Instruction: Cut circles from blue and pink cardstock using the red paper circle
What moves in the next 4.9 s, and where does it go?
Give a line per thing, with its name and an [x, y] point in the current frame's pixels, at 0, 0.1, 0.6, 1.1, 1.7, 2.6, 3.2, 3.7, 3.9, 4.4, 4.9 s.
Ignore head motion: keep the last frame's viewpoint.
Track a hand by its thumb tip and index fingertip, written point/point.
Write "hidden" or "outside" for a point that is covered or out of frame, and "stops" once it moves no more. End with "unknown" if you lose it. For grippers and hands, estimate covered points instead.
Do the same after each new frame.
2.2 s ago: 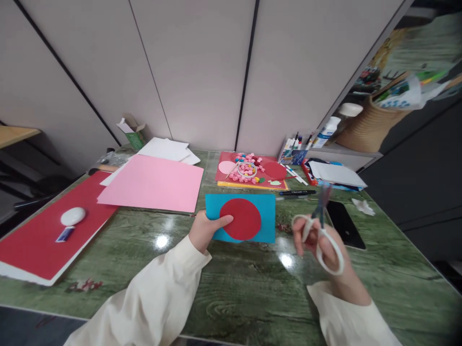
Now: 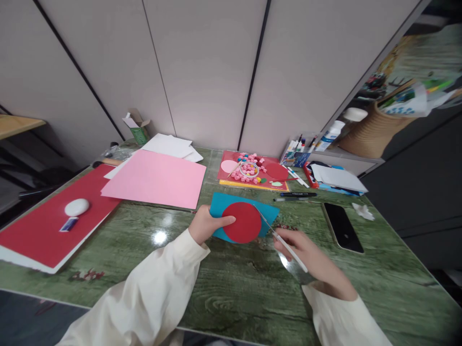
red paper circle: [242, 222] [242, 222] [241, 225] [240, 226] [250, 256] [254, 246] [254, 235] [251, 235] [241, 220] [226, 208] [229, 212]
blue cardstock sheet: [245, 217] [245, 217] [245, 219] [243, 219] [252, 248] [255, 239] [254, 229] [252, 229] [240, 212] [223, 199] [227, 202]
white-handled scissors: [279, 239] [279, 240] [282, 241] [281, 240] [305, 225] [287, 226] [288, 220] [286, 220] [307, 219] [265, 243] [265, 242]
left hand: [236, 219]/[233, 213] [235, 219]/[234, 213] [236, 221]/[234, 214] [235, 222]/[234, 216] [244, 248]/[247, 237] [234, 213]/[240, 227] [254, 235]/[255, 242] [251, 234]/[250, 241] [241, 220]/[241, 233] [224, 209]/[229, 226] [228, 212]/[232, 228]
right hand: [272, 241]/[287, 254] [273, 243]/[289, 255] [276, 245]/[291, 255] [276, 247]/[288, 255] [286, 238]/[293, 238] [268, 239]/[277, 239] [268, 230]/[277, 230] [268, 228]/[272, 228] [282, 223]/[283, 226] [258, 246]/[264, 259] [258, 245]/[261, 260]

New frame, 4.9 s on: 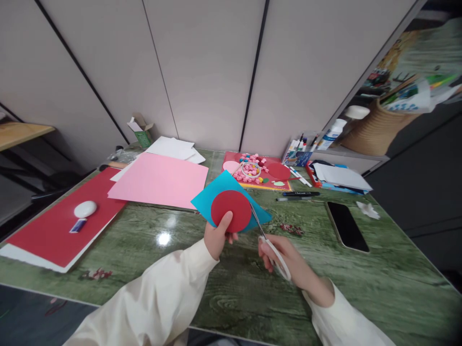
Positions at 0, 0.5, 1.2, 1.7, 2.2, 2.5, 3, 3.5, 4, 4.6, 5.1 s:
red paper circle: [231, 211] [236, 215] [235, 214] [235, 213] [235, 211] [238, 215] [238, 214] [238, 214] [239, 216] stops
blue cardstock sheet: [229, 202] [233, 206] [233, 204] [232, 202] [232, 201] [235, 203] stops
left hand: [231, 211]/[234, 227] [237, 217]/[235, 221] [235, 216]/[233, 222] [234, 215]/[233, 221] [234, 213]/[232, 216] [239, 216]/[237, 217] [238, 215]/[236, 217] [237, 215]/[235, 216] [237, 217]/[235, 220] stops
right hand: [260, 244]/[263, 258] [260, 241]/[261, 254] [261, 241]/[268, 255] [262, 240]/[272, 256] [263, 241]/[275, 256] [266, 241]/[271, 252] [266, 239]/[273, 253] [268, 240]/[280, 255] [269, 241]/[280, 255] [269, 241]/[280, 255] [270, 241]/[284, 257]

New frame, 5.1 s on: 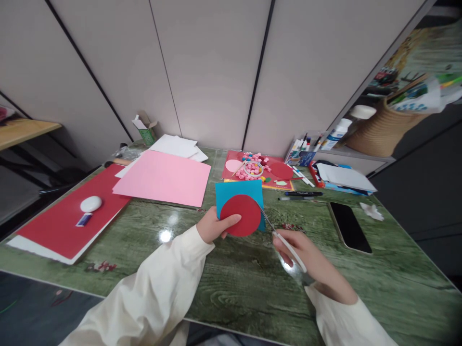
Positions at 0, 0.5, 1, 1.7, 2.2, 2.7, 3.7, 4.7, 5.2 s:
red paper circle: [240, 215] [241, 219] [240, 220] [238, 223] [240, 229] [239, 231] [240, 238] [237, 243] [242, 253]
blue cardstock sheet: [240, 201] [242, 200] [242, 200] [243, 201] [246, 206] [246, 207] [248, 213] [248, 219] [256, 230]
white-handled scissors: [278, 236] [278, 237] [277, 239] [278, 240] [279, 243] [279, 244] [280, 247] [281, 250] [313, 242]
left hand: [240, 216]/[238, 217] [241, 219]/[239, 217] [241, 221]/[238, 220] [238, 223]/[235, 223] [240, 230]/[232, 232] [240, 231]/[236, 232] [240, 238]/[239, 237] [238, 243]/[238, 242] [241, 254]/[242, 251]
right hand: [272, 239]/[285, 255] [273, 241]/[286, 257] [271, 241]/[283, 256] [272, 245]/[288, 260] [271, 246]/[287, 259] [273, 247]/[291, 260] [272, 250]/[289, 262] [277, 259]/[293, 266] [309, 253]/[303, 251]

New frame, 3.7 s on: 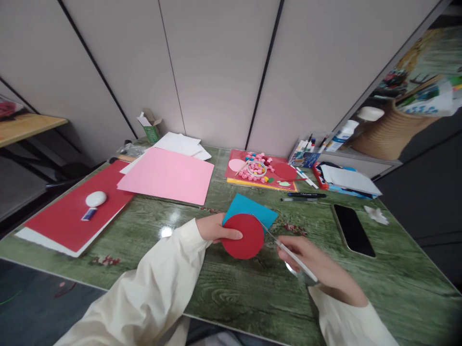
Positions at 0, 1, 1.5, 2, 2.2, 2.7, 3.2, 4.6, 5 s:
red paper circle: [243, 236] [239, 242] [245, 252] [251, 267] [254, 242] [256, 232] [256, 231] [230, 204] [238, 210]
blue cardstock sheet: [251, 212] [251, 218] [259, 229] [259, 254] [262, 237] [275, 228] [273, 228] [248, 195] [255, 202]
white-handled scissors: [283, 247] [283, 250] [317, 243] [278, 235] [290, 226] [300, 223] [294, 223] [267, 240] [269, 239]
left hand: [243, 237]/[242, 236] [241, 242]/[240, 241] [244, 252]/[245, 250] [251, 266]/[243, 266] [255, 239]/[246, 247] [261, 233]/[259, 228] [259, 231]/[258, 230] [233, 202]/[232, 197] [239, 209]/[238, 205]
right hand: [275, 250]/[292, 262] [279, 259]/[295, 267] [313, 254]/[306, 252] [263, 254]/[264, 243] [268, 235]/[272, 228] [272, 228]/[279, 226] [271, 226]/[269, 216] [261, 240]/[263, 256] [264, 238]/[262, 252]

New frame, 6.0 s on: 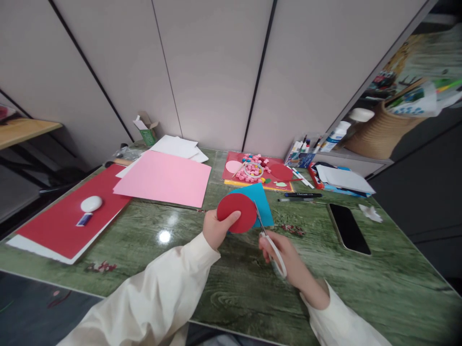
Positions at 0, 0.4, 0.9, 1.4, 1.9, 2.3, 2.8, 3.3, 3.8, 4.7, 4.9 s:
red paper circle: [237, 213] [236, 211] [234, 210] [235, 212] [236, 214] [234, 213] [232, 214] [236, 220] [234, 220] [235, 230] [234, 230]
blue cardstock sheet: [255, 205] [255, 205] [254, 206] [255, 209] [256, 210] [255, 211] [254, 213] [258, 218] [257, 219] [259, 226] [259, 227]
white-handled scissors: [267, 237] [267, 236] [266, 236] [267, 237] [267, 237] [268, 238] [268, 238] [269, 240] [269, 240] [273, 245] [272, 246]
left hand: [239, 213]/[237, 213] [238, 212]/[238, 211] [237, 210]/[236, 208] [237, 212]/[236, 211] [239, 214]/[237, 216] [237, 214]/[234, 217] [235, 216]/[232, 216] [239, 222]/[238, 220] [237, 221]/[236, 220] [237, 233]/[237, 231] [237, 233]/[237, 230]
right hand: [259, 239]/[263, 252] [260, 239]/[266, 252] [260, 239]/[266, 253] [260, 239]/[265, 252] [260, 239]/[265, 251] [260, 241]/[269, 254] [261, 242]/[275, 256] [262, 243]/[271, 255] [262, 244]/[276, 257] [266, 249]/[281, 261] [266, 248]/[282, 261]

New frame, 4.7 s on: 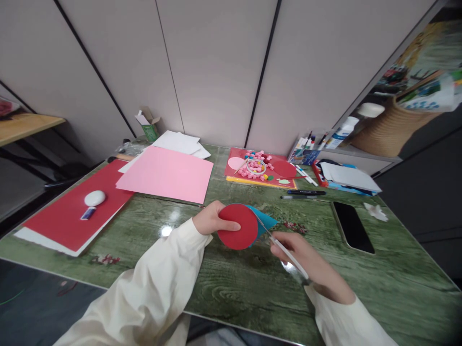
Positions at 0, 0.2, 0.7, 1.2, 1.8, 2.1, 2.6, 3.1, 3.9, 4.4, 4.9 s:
red paper circle: [238, 226] [237, 226] [238, 226] [235, 231] [236, 234] [237, 234] [235, 235] [236, 239] [235, 212] [224, 193] [222, 191]
blue cardstock sheet: [262, 223] [262, 223] [262, 225] [260, 230] [260, 230] [260, 231] [259, 231] [258, 233] [242, 244] [237, 238] [299, 184]
white-handled scissors: [276, 242] [275, 242] [276, 241] [278, 244] [275, 245] [275, 245] [275, 245] [275, 248] [282, 228] [255, 237] [359, 187]
left hand: [240, 229]/[239, 227] [240, 229]/[239, 227] [239, 229]/[240, 227] [237, 235]/[238, 233] [238, 237]/[239, 234] [238, 237]/[239, 234] [237, 238]/[239, 235] [238, 245]/[242, 238] [237, 214]/[237, 212] [226, 191]/[226, 188] [223, 190]/[223, 189]
right hand: [269, 246]/[284, 258] [269, 245]/[284, 258] [269, 245]/[286, 258] [273, 253]/[290, 260] [269, 251]/[285, 259] [270, 251]/[283, 262] [270, 252]/[286, 262] [270, 254]/[288, 263] [273, 230]/[285, 240] [257, 240]/[257, 238] [331, 184]/[342, 185]

